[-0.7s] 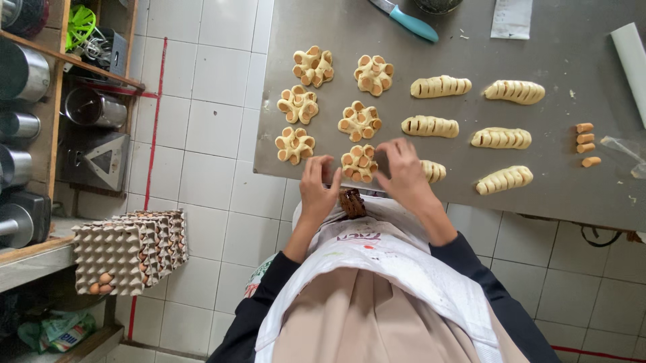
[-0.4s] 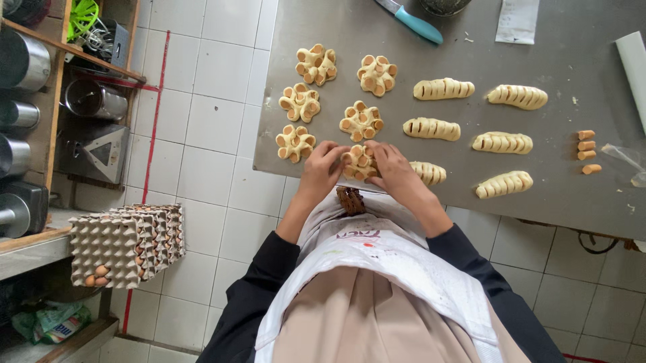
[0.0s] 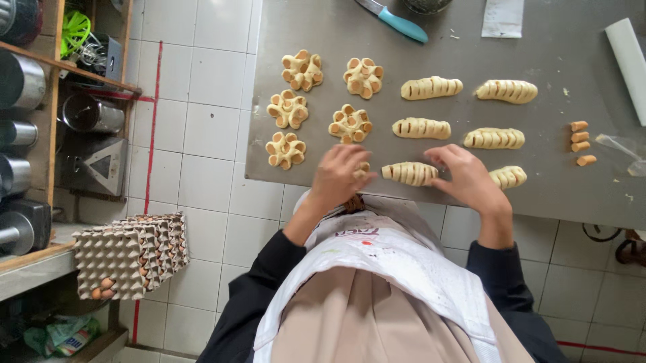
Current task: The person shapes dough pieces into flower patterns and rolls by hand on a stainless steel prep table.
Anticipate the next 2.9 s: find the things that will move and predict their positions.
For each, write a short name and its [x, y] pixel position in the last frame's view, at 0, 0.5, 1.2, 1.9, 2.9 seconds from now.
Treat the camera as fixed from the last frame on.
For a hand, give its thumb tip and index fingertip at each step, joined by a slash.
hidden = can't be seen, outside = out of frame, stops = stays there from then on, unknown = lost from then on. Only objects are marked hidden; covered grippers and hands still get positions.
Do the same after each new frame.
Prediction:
slitted sausage dough roll: [410, 173] [406, 179] [402, 170] [396, 169] [404, 178]
left hand: [373, 175]/[368, 154] [368, 168]/[381, 155] [380, 184]/[375, 171] [382, 165]/[376, 155] [385, 192]/[381, 181]
right hand: [429, 179]/[425, 153] [421, 185]/[406, 161] [390, 180]/[389, 156] [393, 165]/[397, 153] [391, 197]/[386, 155]

